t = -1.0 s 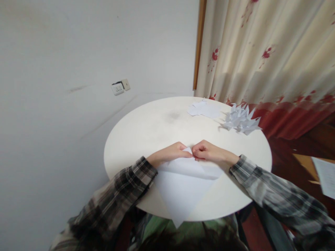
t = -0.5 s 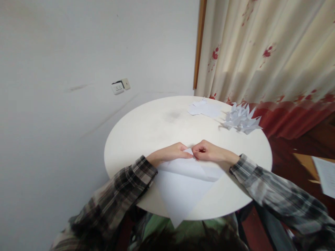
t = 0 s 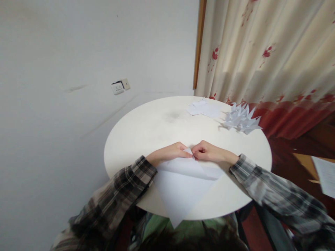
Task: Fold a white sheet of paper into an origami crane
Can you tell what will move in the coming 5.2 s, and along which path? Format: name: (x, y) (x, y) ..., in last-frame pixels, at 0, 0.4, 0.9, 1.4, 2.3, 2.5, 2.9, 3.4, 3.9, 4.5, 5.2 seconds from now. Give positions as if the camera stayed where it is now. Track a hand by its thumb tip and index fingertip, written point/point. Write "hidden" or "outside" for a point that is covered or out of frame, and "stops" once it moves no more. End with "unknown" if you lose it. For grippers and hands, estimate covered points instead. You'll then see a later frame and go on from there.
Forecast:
white sheet of origami paper: (183, 179) (183, 179) (183, 179) (182, 178) (183, 178) (183, 177) (183, 178) (184, 180) (183, 179) (183, 180) (183, 164)
left hand: (192, 157)/(187, 161) (192, 158)/(188, 161) (192, 158)/(188, 161) (191, 156)/(188, 160) (190, 151)/(189, 156) (191, 149)/(186, 154) (191, 154)/(188, 159) (194, 157)/(188, 161) (194, 157)/(188, 161) (193, 157)/(186, 160) (182, 137)/(179, 140)
right hand: (196, 158)/(200, 162) (197, 158)/(200, 163) (196, 158)/(200, 163) (194, 158)/(202, 157) (195, 134)/(202, 146) (199, 133)/(200, 129) (194, 152)/(198, 158) (195, 156)/(199, 162) (197, 157)/(198, 162) (194, 157)/(202, 157) (199, 136)/(201, 139)

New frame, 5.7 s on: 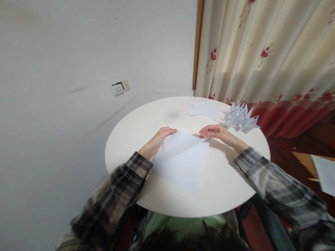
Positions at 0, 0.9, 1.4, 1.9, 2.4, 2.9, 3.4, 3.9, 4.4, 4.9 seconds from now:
white sheet of origami paper: (181, 157) (169, 147) (172, 147) stops
left hand: (177, 131)/(176, 134) (192, 156)/(196, 144) (182, 161)/(192, 160) stops
right hand: (205, 135)/(201, 134) (197, 146)/(203, 148) (203, 153)/(200, 154) (207, 160)/(197, 159) (208, 160)/(197, 160) (201, 162)/(195, 159) (203, 162)/(197, 160) (203, 163)/(197, 160) (203, 162)/(197, 160) (204, 151)/(208, 152)

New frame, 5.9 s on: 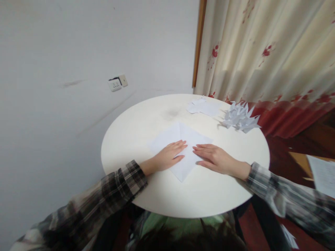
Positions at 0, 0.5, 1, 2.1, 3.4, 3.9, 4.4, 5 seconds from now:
white sheet of origami paper: (182, 147) (179, 150) (178, 153) (181, 151) (186, 144) (186, 124) (188, 131) (184, 138)
left hand: (184, 157)/(189, 147) (177, 139)/(175, 129) (176, 139)/(175, 130) (174, 157)/(175, 135) (170, 133)/(172, 132) (163, 128)/(165, 127) (165, 134)/(174, 134) (173, 133)/(164, 112)
right hand: (199, 165)/(192, 153) (198, 174)/(188, 168) (181, 153)/(175, 139) (192, 152)/(186, 136) (201, 133)/(201, 129) (204, 128)/(205, 122) (207, 124)/(203, 124) (200, 135)/(197, 129)

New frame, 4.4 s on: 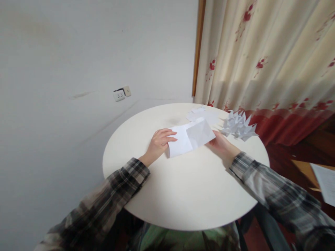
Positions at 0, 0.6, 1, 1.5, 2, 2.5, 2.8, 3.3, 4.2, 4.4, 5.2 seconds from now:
white sheet of origami paper: (189, 137) (186, 144) (184, 138) (188, 142) (184, 140) (185, 143) (187, 141) (188, 150) (184, 157) (185, 154) (188, 154)
left hand: (168, 140)/(177, 140) (176, 139)/(168, 121) (168, 131)/(167, 131) (169, 136)/(168, 130) (168, 135)/(168, 129) (165, 132)/(165, 131) (166, 131)/(164, 132) (181, 151)/(183, 140) (183, 150)/(183, 143) (182, 145)/(180, 146) (178, 144)/(179, 146)
right hand: (206, 131)/(203, 131) (200, 141)/(197, 136) (199, 143)/(196, 133) (207, 132)/(209, 128) (199, 142)/(198, 133) (204, 134)/(204, 132) (206, 130)/(209, 130) (199, 141)/(200, 137) (198, 139)/(199, 130) (199, 135)/(202, 127) (195, 143)/(193, 142)

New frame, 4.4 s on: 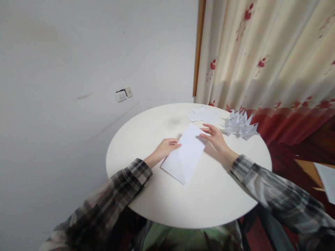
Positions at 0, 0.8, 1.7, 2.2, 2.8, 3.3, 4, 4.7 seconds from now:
white sheet of origami paper: (186, 154) (188, 154) (187, 156) (190, 163) (187, 161) (190, 144) (184, 140) (183, 144)
left hand: (182, 146)/(181, 146) (178, 145)/(180, 146) (181, 145)/(185, 142) (185, 147)/(191, 146) (186, 146)/(188, 134) (186, 139)/(183, 136) (182, 136)/(180, 131) (182, 134)/(181, 134)
right hand: (200, 136)/(202, 127) (196, 143)/(193, 142) (197, 146)/(194, 151) (190, 148)/(186, 152) (187, 147)/(186, 152) (198, 132)/(198, 138) (194, 134)/(188, 141) (191, 141)/(191, 144)

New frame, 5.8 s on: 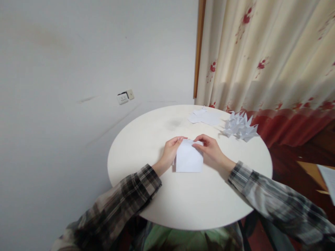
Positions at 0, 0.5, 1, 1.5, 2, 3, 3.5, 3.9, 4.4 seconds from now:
left hand: (185, 139)/(187, 140) (189, 142)/(190, 142) (189, 142)/(189, 141) (188, 142)/(188, 142) (184, 140)/(184, 140) (183, 138)/(183, 139) (183, 147)/(184, 147) (181, 150)/(187, 147) (189, 157)/(196, 156)
right hand: (193, 146)/(194, 144) (196, 143)/(198, 144) (195, 143)/(198, 144) (195, 143)/(198, 145) (197, 147)/(200, 148) (199, 142)/(201, 136) (196, 147)/(198, 142) (195, 150)/(196, 144) (195, 154)/(195, 144)

